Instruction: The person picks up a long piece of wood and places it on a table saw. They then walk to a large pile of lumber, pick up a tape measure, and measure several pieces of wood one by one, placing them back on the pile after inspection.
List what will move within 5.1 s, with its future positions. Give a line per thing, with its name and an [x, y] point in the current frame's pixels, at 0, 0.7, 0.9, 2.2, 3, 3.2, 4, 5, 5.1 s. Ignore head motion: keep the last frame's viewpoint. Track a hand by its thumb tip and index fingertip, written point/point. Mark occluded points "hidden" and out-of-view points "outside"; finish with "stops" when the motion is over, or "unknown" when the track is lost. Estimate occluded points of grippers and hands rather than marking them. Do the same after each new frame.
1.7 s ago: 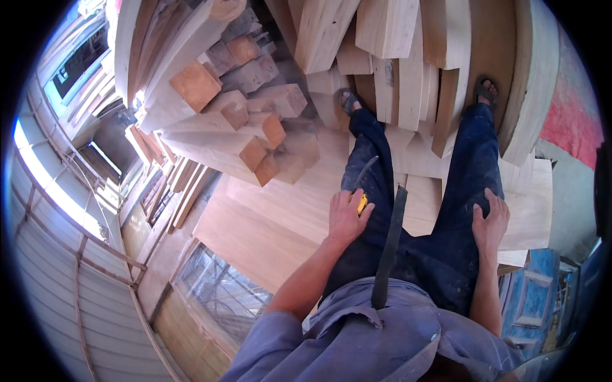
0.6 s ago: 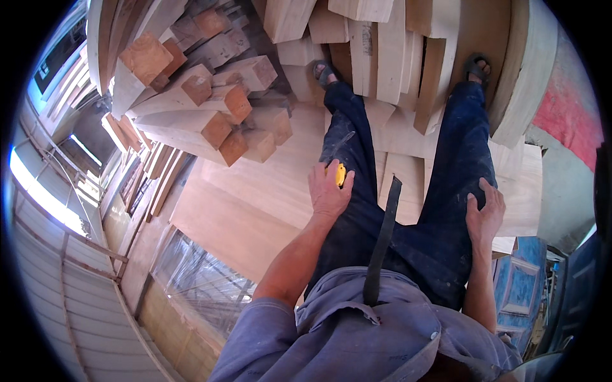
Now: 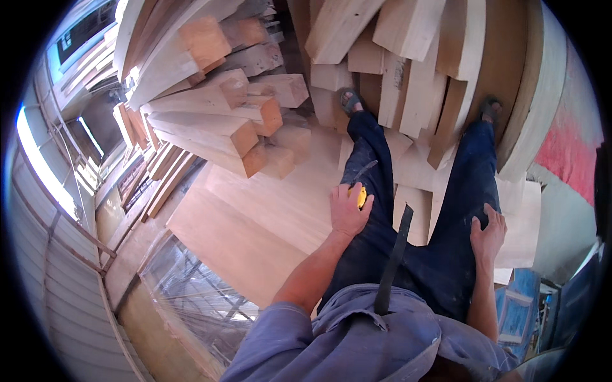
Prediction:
yellow tape measure: [361, 198] [324, 245] [334, 291] hidden hidden [378, 282] [397, 225] [403, 230] [411, 227]
long square wooden beam: [201, 137] [201, 137] [201, 137] [201, 137] [201, 137] [201, 137] [201, 137] [214, 156] [220, 158]
left hand: [371, 198]/[360, 184] [333, 244]/[324, 238] [337, 286]/[331, 282] [400, 259]/[413, 253] [412, 268]/[419, 259] [376, 277]/[380, 267] [274, 180]/[273, 180] [259, 170]/[249, 182] [263, 171]/[252, 182]
right hand: [478, 220]/[488, 206] [521, 218]/[520, 208] [566, 193]/[566, 179] [567, 133]/[560, 110] [593, 209]/[592, 188] [580, 229]/[578, 214] [386, 204]/[386, 204] [392, 208]/[396, 202] [404, 208]/[406, 205]

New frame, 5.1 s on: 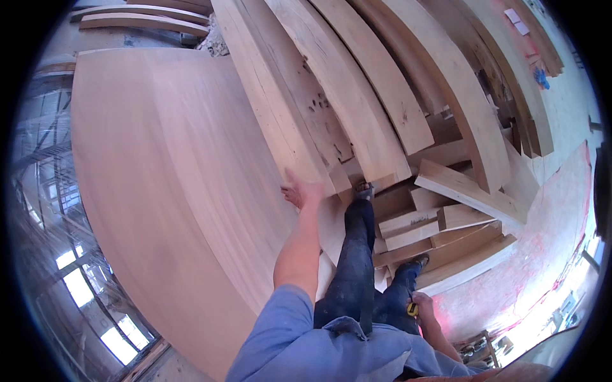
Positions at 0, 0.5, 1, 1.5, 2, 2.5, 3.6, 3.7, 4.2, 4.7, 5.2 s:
yellow tape measure: [412, 308] [412, 304] [411, 315] [410, 312] [420, 312] [419, 297] [422, 314] [421, 315] [402, 313] [398, 304] [365, 291]
long flat pale wooden plank: [447, 72] [447, 72] [447, 72] [447, 72] [447, 72] [447, 72] [447, 72] [447, 72] [447, 72] [447, 72] [430, 38]
long square wooden beam: [266, 95] [277, 112] [259, 70] stops
left hand: [316, 181]/[284, 169] [345, 181]/[328, 171] [342, 155]/[344, 156] [332, 152]/[336, 151] [341, 155]/[345, 153] [343, 242]/[343, 241] [361, 292]/[354, 278] [363, 294]/[356, 279] [409, 306]/[406, 296] [404, 295]/[409, 287] [371, 283]/[374, 275]
right hand: [415, 298]/[412, 296] [415, 292]/[413, 287] [414, 304]/[411, 301] [414, 301]/[410, 298] [423, 301]/[420, 297] [422, 290]/[421, 284] [419, 314]/[419, 304] [418, 315]/[417, 305] [397, 322]/[398, 303] [418, 316]/[408, 296] [496, 187]/[494, 176]

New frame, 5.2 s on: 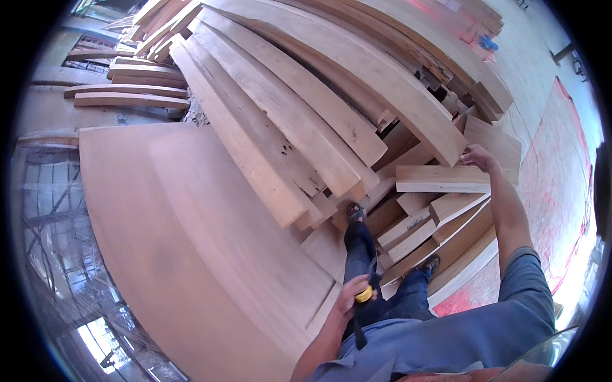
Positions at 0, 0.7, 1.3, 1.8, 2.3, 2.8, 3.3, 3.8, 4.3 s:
yellow tape measure: [363, 293] [346, 291] [348, 277] [365, 251] [400, 208] [399, 207] [397, 242] [382, 265] [440, 318]
long flat pale wooden plank: [354, 59] [332, 102] [326, 174] [335, 192] [344, 205] [347, 206] [326, 175] [319, 148] [445, 259]
left hand: [365, 283]/[370, 278] [345, 278]/[355, 278] [340, 264]/[347, 263] [354, 254]/[349, 244] [339, 229]/[330, 220] [341, 227]/[334, 223] [339, 213]/[344, 207] [342, 219]/[347, 212] [430, 291]/[425, 280]
right hand: [462, 159]/[459, 152] [411, 197]/[409, 182] [368, 261]/[368, 237] [362, 263]/[359, 247] [399, 218]/[388, 207] [398, 217]/[389, 205] [396, 233]/[390, 228] [388, 253]/[379, 247] [448, 302]/[441, 301]

